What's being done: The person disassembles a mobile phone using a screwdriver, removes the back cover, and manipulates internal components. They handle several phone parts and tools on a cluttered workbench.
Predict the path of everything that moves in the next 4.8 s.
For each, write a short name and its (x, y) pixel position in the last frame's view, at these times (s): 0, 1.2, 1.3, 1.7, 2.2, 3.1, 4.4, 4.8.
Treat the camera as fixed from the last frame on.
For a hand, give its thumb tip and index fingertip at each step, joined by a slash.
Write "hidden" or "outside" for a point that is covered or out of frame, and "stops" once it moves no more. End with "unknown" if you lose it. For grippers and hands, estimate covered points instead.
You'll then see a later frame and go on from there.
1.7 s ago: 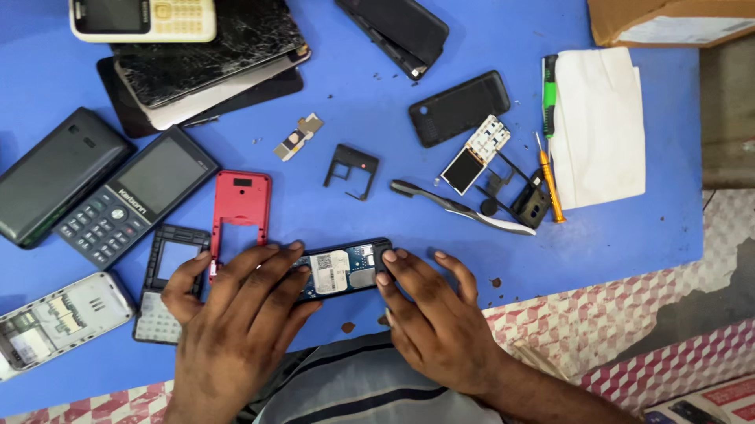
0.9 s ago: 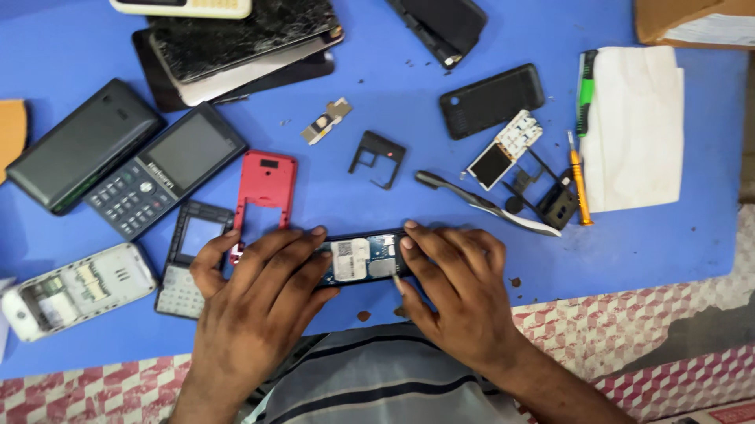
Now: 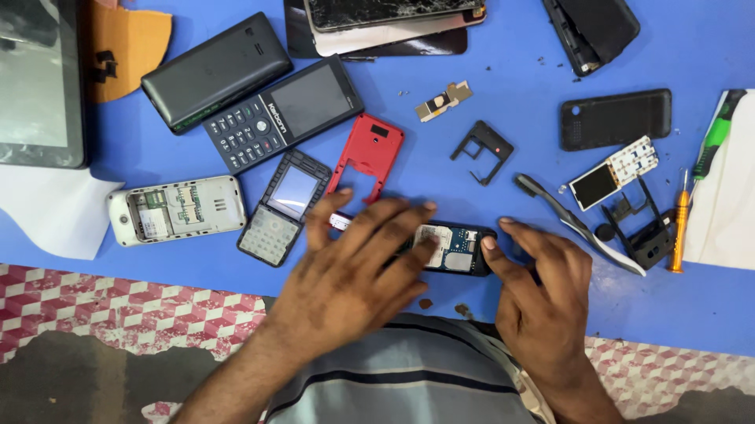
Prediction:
orange precision screwdriver: (681, 226) (681, 226) (681, 226) (681, 226) (681, 226) (681, 226) outside outside
black phone with exposed blue circuit board: (441, 247) (473, 244) (478, 241) (473, 232) (478, 234) (467, 241) (474, 249) (474, 247)
left hand: (418, 293)/(424, 248) (478, 273)/(502, 249) (479, 272)/(506, 246) (481, 264)/(501, 241) (480, 268)/(505, 241) (469, 271)/(500, 247) (475, 284)/(506, 257) (480, 278)/(506, 254)
right hand: (510, 270)/(485, 242) (681, 283)/(667, 273) (677, 286)/(665, 274) (606, 291)/(639, 266) outside (683, 260)/(716, 221) outside outside

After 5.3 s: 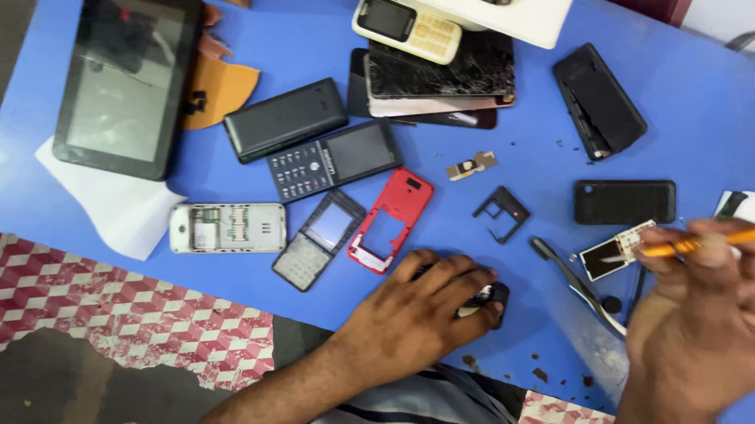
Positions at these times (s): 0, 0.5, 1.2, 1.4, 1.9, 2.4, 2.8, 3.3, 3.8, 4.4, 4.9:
orange precision screwdriver: (690, 245) (495, 120) (505, 122) (501, 122) (514, 121) (614, 300) (496, 287) (498, 279) (737, 350) (725, 332) (751, 358)
small round speaker: (611, 304) (611, 304) (611, 304) (611, 304) (611, 304) (611, 304) (611, 304) (611, 304) (611, 304) (611, 304) (645, 325)
black phone with exposed blue circuit board: (470, 294) (454, 301) (458, 299) (457, 299) (458, 294) (442, 284) (441, 290) (445, 286) (466, 286) stops
left hand: (473, 323)/(490, 310) (462, 327)/(476, 311) (458, 335)/(479, 314) (458, 335)/(479, 315) (457, 325)/(480, 303) (400, 295)/(389, 264) (412, 309)/(415, 254) (412, 309)/(415, 255) (426, 318)/(421, 255) (606, 385)/(632, 339) (658, 360)/(677, 309)
right hand: (715, 274)/(735, 262) (483, 124)/(544, 80) (493, 129)/(552, 87) (490, 133)/(548, 91) (501, 131)/(570, 90) (621, 286)/(665, 277) (497, 280)/(547, 281) (500, 282)/(554, 270) (746, 347)/outside (729, 328)/outside outside

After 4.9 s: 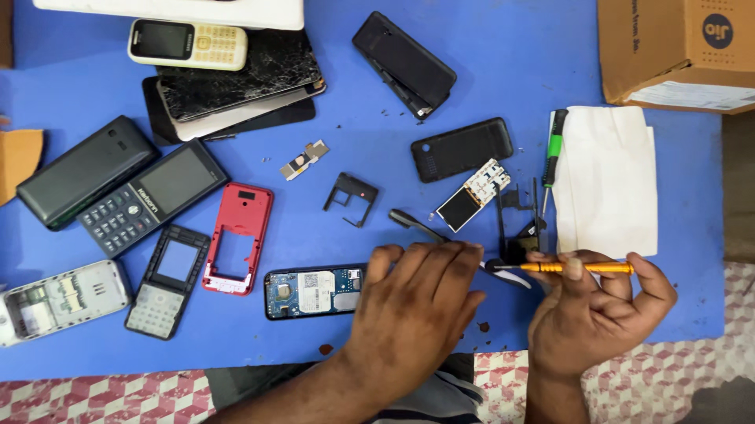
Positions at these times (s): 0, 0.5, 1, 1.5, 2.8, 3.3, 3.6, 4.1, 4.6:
orange precision screwdriver: (566, 267) (562, 289) (566, 296) (562, 300) (554, 294) (594, 283) (391, 161) (284, 117) (280, 112)
small round speaker: (492, 266) (484, 289) (472, 291) (477, 298) (476, 293) (460, 296) (452, 297) stops
left hand: (479, 299)/(473, 250) (484, 302)/(485, 278) (464, 292)/(474, 281) (469, 314)/(482, 283) (477, 308)/(479, 269) (463, 318)/(472, 298) (411, 348)/(411, 323) (235, 353)/(210, 342) (232, 341)/(209, 333)
right hand: (576, 258)/(626, 262) (572, 281)/(619, 282) (585, 292)/(626, 291) (570, 296)/(619, 299) (563, 291)/(605, 295) (574, 273)/(639, 268) (387, 159)/(445, 125) (280, 113)/(301, 67) (274, 109)/(297, 60)

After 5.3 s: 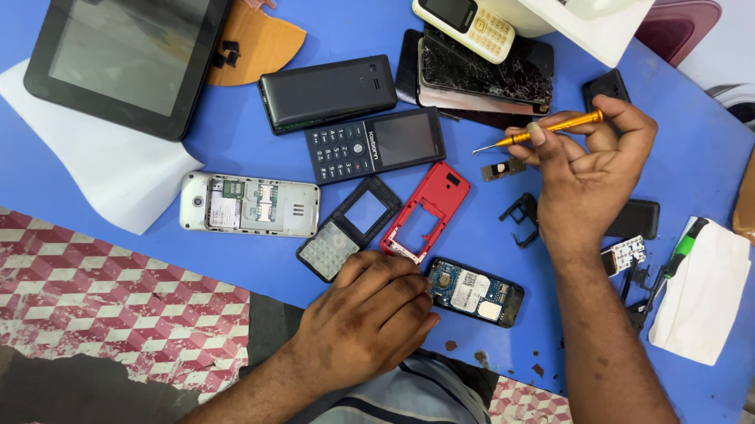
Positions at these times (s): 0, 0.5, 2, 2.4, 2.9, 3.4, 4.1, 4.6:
orange precision screwdriver: (543, 132) (573, 134) (592, 337) (582, 327) (577, 320) stops
left hand: (437, 317)/(423, 305) (433, 316)/(422, 306) (492, 335)/(511, 312) (508, 328)/(527, 310) (504, 336)/(524, 310) stops
right hand: (543, 125)/(603, 100) (569, 128)/(634, 111) (595, 334)/(645, 327) (583, 323)/(629, 316) (578, 319)/(622, 309) (579, 319)/(622, 309) (572, 318)/(620, 316) (575, 321)/(620, 319)

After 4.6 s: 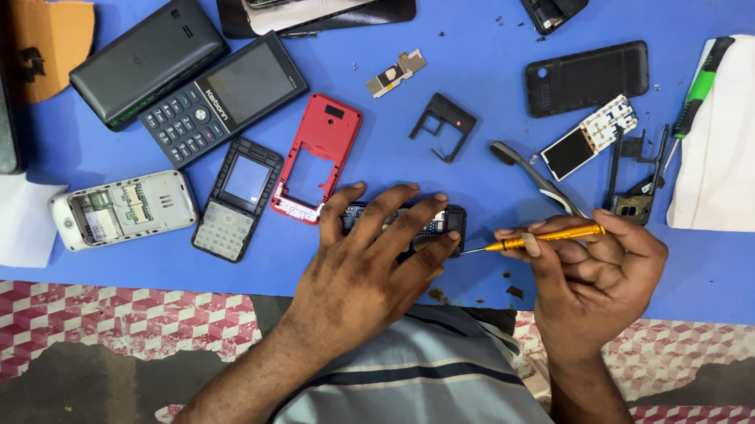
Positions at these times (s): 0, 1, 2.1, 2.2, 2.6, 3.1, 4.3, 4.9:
orange precision screwdriver: (538, 239) (538, 255) (495, 285) (486, 284) (479, 274) (482, 282) (503, 276) (473, 286)
left hand: (433, 274)/(447, 242) (430, 278)/(444, 240) (426, 280)/(439, 242) (426, 281)/(439, 242) (419, 277)/(436, 241) (423, 285)/(436, 244) (418, 277)/(438, 243) (417, 279)/(431, 246)
right hand: (539, 236)/(597, 221) (540, 252)/(609, 241) (486, 290)/(515, 276) (484, 287)/(495, 277) (473, 281)/(471, 271) (465, 280)/(470, 272) (481, 272)/(530, 258) (472, 273)/(481, 281)

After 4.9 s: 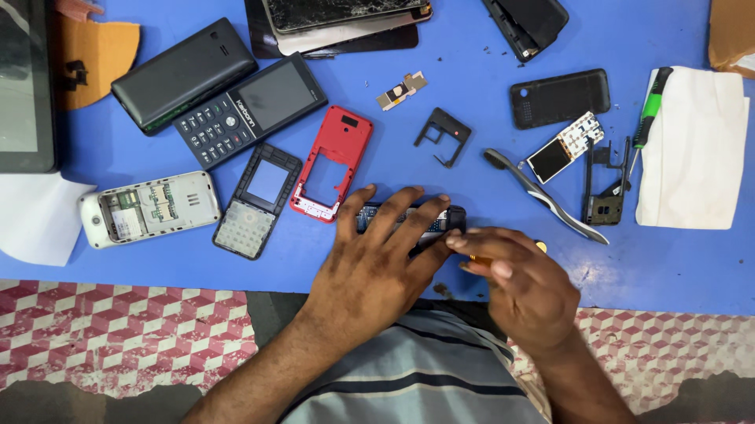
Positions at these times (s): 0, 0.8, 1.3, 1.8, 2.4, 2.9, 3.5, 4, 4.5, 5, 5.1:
orange precision screwdriver: (484, 260) (486, 262) (496, 267) (472, 272) (488, 255) (503, 259) (616, 219) (567, 204) (569, 200) (546, 196) (528, 205)
black phone with exposed blue circuit board: (409, 226) (407, 227) (407, 228) (408, 227) (408, 227) (409, 226) (415, 223) (427, 219) (429, 214) (420, 217) (420, 213)
left hand: (431, 264)/(443, 232) (431, 262)/(447, 231) (432, 262)/(448, 232) (435, 261)/(447, 232) (434, 259)/(452, 230) (435, 263)/(452, 231) (438, 258)/(458, 231) (448, 251)/(470, 227) (451, 248)/(478, 219) (442, 251)/(465, 220) (442, 246)/(461, 216)
right hand: (479, 255)/(494, 247) (483, 261)/(506, 244) (476, 265)/(505, 248) (479, 263)/(487, 259) (502, 249)/(511, 238) (488, 264)/(529, 249) (620, 217)/(672, 194) (558, 207)/(618, 176) (560, 203)/(615, 170) (534, 204)/(598, 166) (524, 215)/(572, 172)

